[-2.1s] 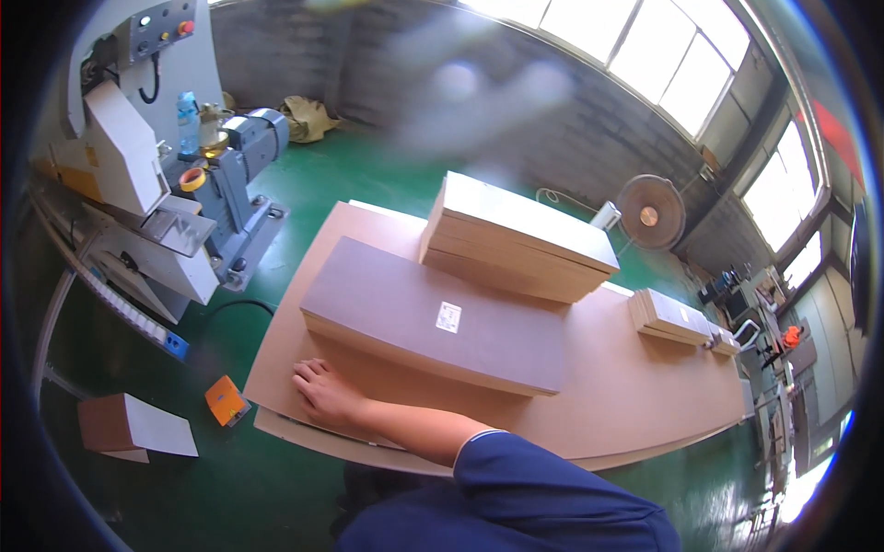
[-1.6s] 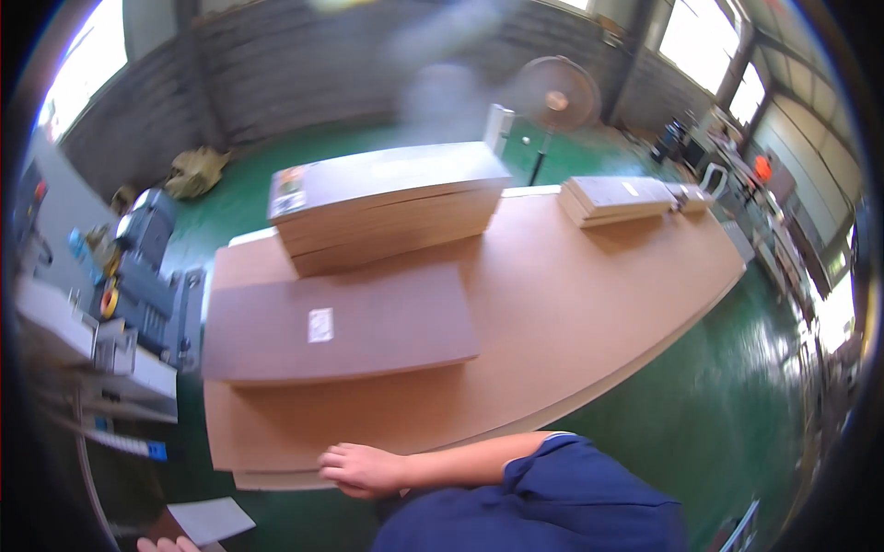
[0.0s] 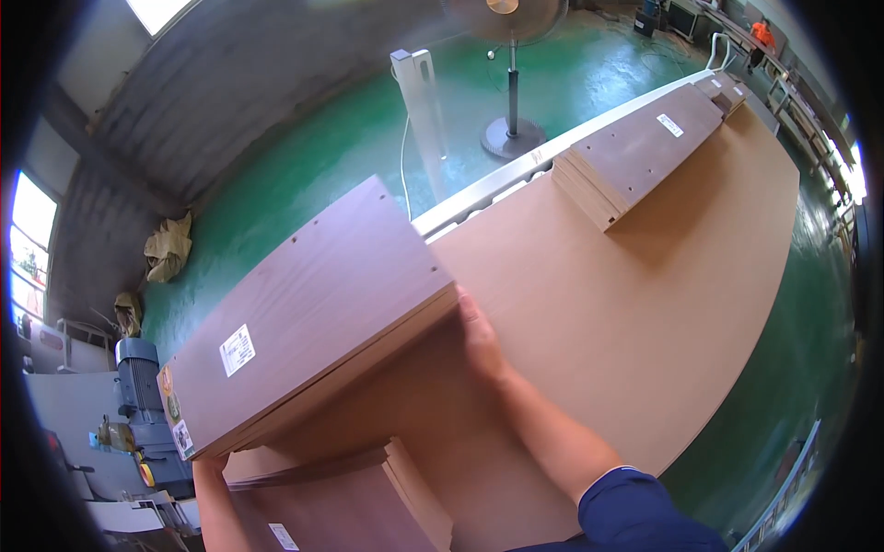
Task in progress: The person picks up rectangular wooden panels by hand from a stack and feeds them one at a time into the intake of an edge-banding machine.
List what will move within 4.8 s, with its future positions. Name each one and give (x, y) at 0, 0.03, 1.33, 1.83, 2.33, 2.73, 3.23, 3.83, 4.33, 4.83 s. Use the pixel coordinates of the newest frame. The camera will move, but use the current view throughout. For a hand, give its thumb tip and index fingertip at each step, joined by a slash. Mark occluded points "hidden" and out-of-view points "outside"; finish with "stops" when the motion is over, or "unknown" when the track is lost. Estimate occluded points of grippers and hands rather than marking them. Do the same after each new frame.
tall stack of wooden panels with colorful stickers: (307, 324) (312, 322) (351, 287) (348, 293) (341, 278) stops
short stack of brown panels with a white label: (325, 517) (325, 517) (325, 517) (325, 517) (325, 517) (307, 506) (288, 499) (280, 480) (282, 473) (282, 473)
left hand: (198, 415)/(209, 401) (198, 415)/(209, 401) (259, 414)/(243, 387) (268, 422)/(247, 387) outside (304, 546)/(310, 525) (285, 531)/(296, 510) (277, 517)/(285, 500) (331, 525)/(315, 519) (352, 524)/(339, 521)
right hand: (463, 297)/(443, 281) (472, 292)/(451, 276) (516, 244)/(507, 209) (519, 253)/(509, 228) (478, 454)/(470, 429) (431, 477)/(419, 452) (379, 476)/(375, 439) (358, 451)/(362, 421) (506, 305)/(524, 283) (576, 268)/(578, 250)

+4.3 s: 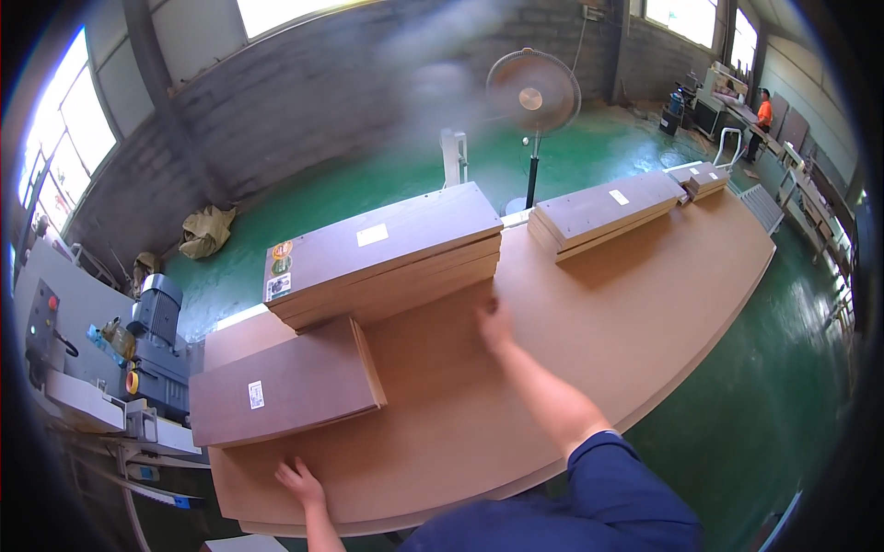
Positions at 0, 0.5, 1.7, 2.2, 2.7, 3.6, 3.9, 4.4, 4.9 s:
left hand: (295, 460)/(281, 455) (315, 458)/(304, 457) (314, 453)/(301, 450) (314, 456)/(301, 453) (309, 462)/(293, 457) (310, 461)/(296, 457) stops
right hand: (474, 306)/(490, 296) (535, 302)/(539, 290) (536, 294)/(541, 286) (535, 291)/(544, 284) (525, 303)/(536, 291) (529, 302)/(539, 291) (532, 298)/(541, 288) stops

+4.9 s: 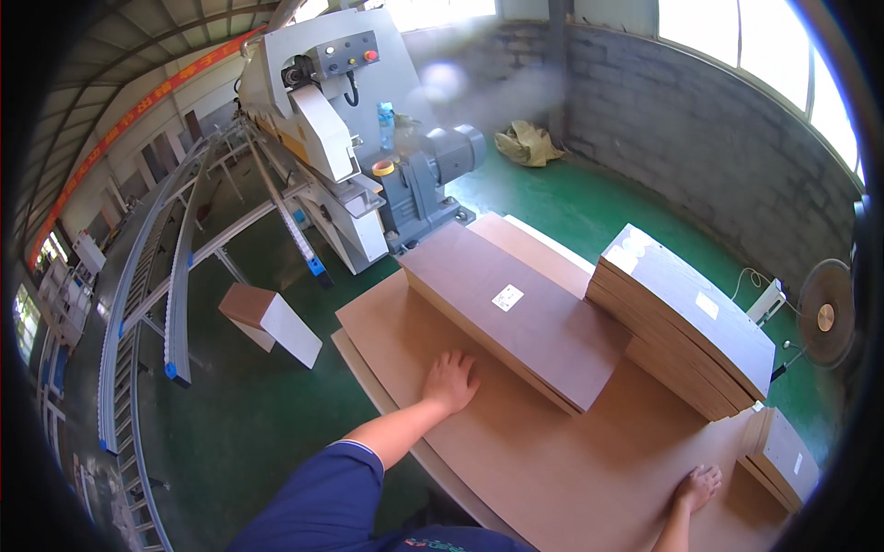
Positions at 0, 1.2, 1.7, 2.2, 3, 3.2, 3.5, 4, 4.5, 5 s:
left hand: (475, 376)/(471, 359) (476, 375)/(470, 360) (464, 371)/(464, 354) (459, 367)/(458, 351) (460, 367)/(459, 353) (458, 369)/(456, 353) (463, 372)/(461, 355) stops

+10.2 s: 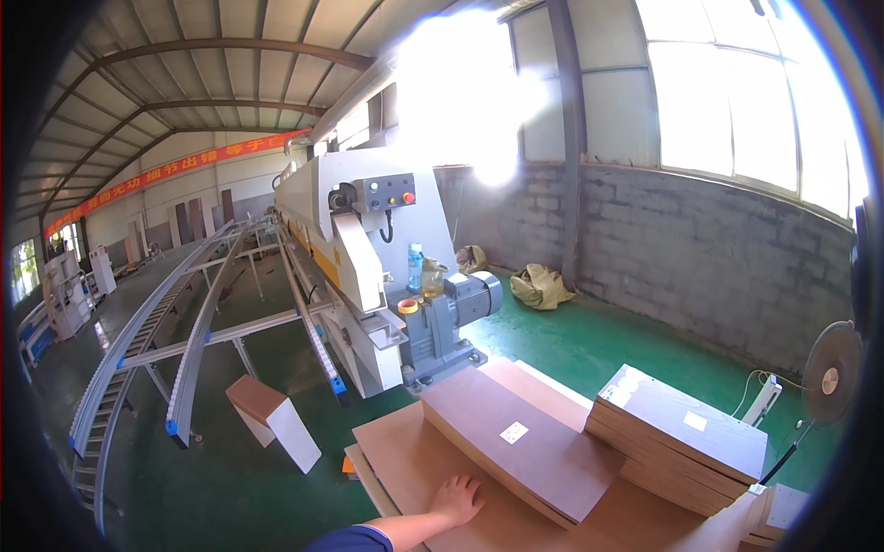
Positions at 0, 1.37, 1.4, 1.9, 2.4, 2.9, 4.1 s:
right hand: outside outside/(720, 551) outside/(720, 551) (719, 544)/(732, 541) (722, 537)/(734, 533) (719, 537)/(732, 533) (714, 547)/(726, 544)

